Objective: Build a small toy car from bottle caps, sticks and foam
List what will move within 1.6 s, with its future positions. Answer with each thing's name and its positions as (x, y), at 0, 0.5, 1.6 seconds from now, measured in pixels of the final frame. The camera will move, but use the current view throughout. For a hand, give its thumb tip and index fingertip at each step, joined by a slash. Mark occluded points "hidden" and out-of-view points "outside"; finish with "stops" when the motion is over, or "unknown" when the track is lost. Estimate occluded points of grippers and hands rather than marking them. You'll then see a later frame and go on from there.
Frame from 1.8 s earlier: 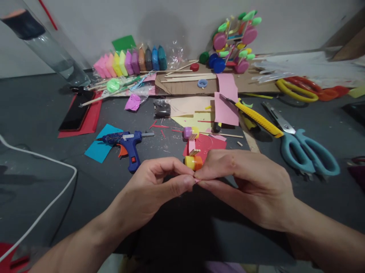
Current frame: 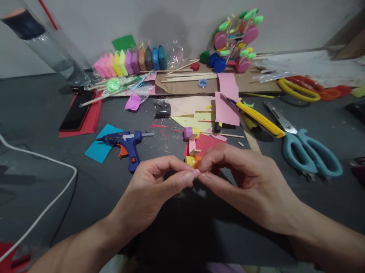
small rolled pink paper strip: (196, 173) (197, 173) (161, 150)
left hand: (197, 171)/(196, 177) (197, 173)/(197, 178) (159, 148)/(157, 149)
right hand: (195, 170)/(202, 178) (195, 170)/(203, 178) (192, 145)/(192, 150)

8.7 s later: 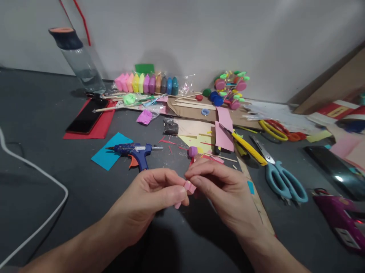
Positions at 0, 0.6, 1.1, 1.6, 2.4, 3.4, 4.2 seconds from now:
small rolled pink paper strip: (190, 187) (189, 182) (188, 179) (188, 180) (188, 180) stops
left hand: (192, 190)/(188, 194) (190, 182)/(189, 189) (188, 181)/(190, 187) (188, 181)/(191, 188) (189, 183)/(192, 189) (190, 183)/(192, 190) (191, 183)/(189, 192)

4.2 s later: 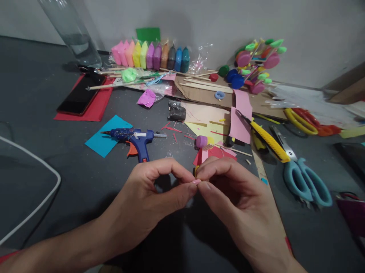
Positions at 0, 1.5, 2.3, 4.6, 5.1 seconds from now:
yellow utility knife: (267, 138) (267, 138) (288, 131) hidden hidden
short wooden stick with pink end: hidden hidden (180, 180) (168, 167) (168, 167)
small rolled pink paper strip: (197, 182) (194, 179) (194, 177) (179, 160) (180, 160)
left hand: (201, 182)/(196, 193) (187, 179)/(185, 188) (190, 179)/(191, 186) (173, 161)/(175, 172) (173, 163)/(176, 174)
right hand: (194, 178)/(199, 184) (200, 177)/(198, 179) (280, 141)/(284, 127) unknown

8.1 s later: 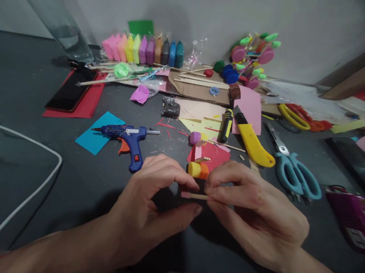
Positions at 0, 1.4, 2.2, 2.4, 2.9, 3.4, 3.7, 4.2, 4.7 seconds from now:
short wooden stick with pink end: (196, 196) (194, 202) (177, 193) hidden hidden hidden hidden (180, 184) (171, 184)
small rolled pink paper strip: hidden hidden (223, 210) (213, 217) (208, 206) (193, 187) (185, 177) (174, 163) (178, 167)
left hand: (197, 203)/(200, 197) (193, 201)/(195, 208) (192, 193)/(196, 191) (222, 221)/(234, 227) (213, 206)/(216, 210) (214, 205)/(210, 205) (218, 215)/(212, 206) (177, 161)/(175, 164) (182, 167)/(179, 166)
right hand: (206, 197)/(205, 203) (206, 199)/(204, 204) (217, 210)/(221, 207) (210, 214)/(211, 212) (212, 211)/(203, 192) (204, 202)/(203, 208) (203, 207)/(205, 211) (197, 180)/(191, 179) (179, 181)/(173, 178)

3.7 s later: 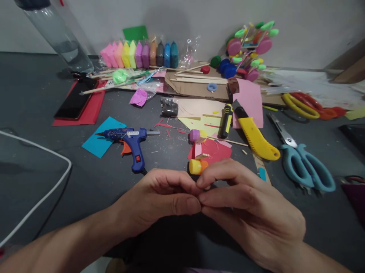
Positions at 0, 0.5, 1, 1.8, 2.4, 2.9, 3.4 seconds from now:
blue hot glue gun: (130, 138) (130, 138) (130, 138) (130, 138) (130, 138) (97, 134) (134, 103)
short wooden stick with pink end: hidden (176, 180) (170, 182) (223, 192) (176, 170) hidden hidden
small rolled pink paper strip: (181, 173) (170, 160) (173, 164) (192, 184) hidden hidden hidden
left hand: (212, 207)/(207, 200) (172, 158)/(171, 161) (177, 163)/(174, 163) (197, 186)/(195, 187) (193, 170)/(181, 180) unknown
right hand: (200, 201)/(200, 205) (195, 177)/(190, 175) (179, 178)/(175, 176) (211, 186)/(217, 192) (196, 178)/(187, 180) (136, 149)/(144, 152) (140, 125)/(150, 120)

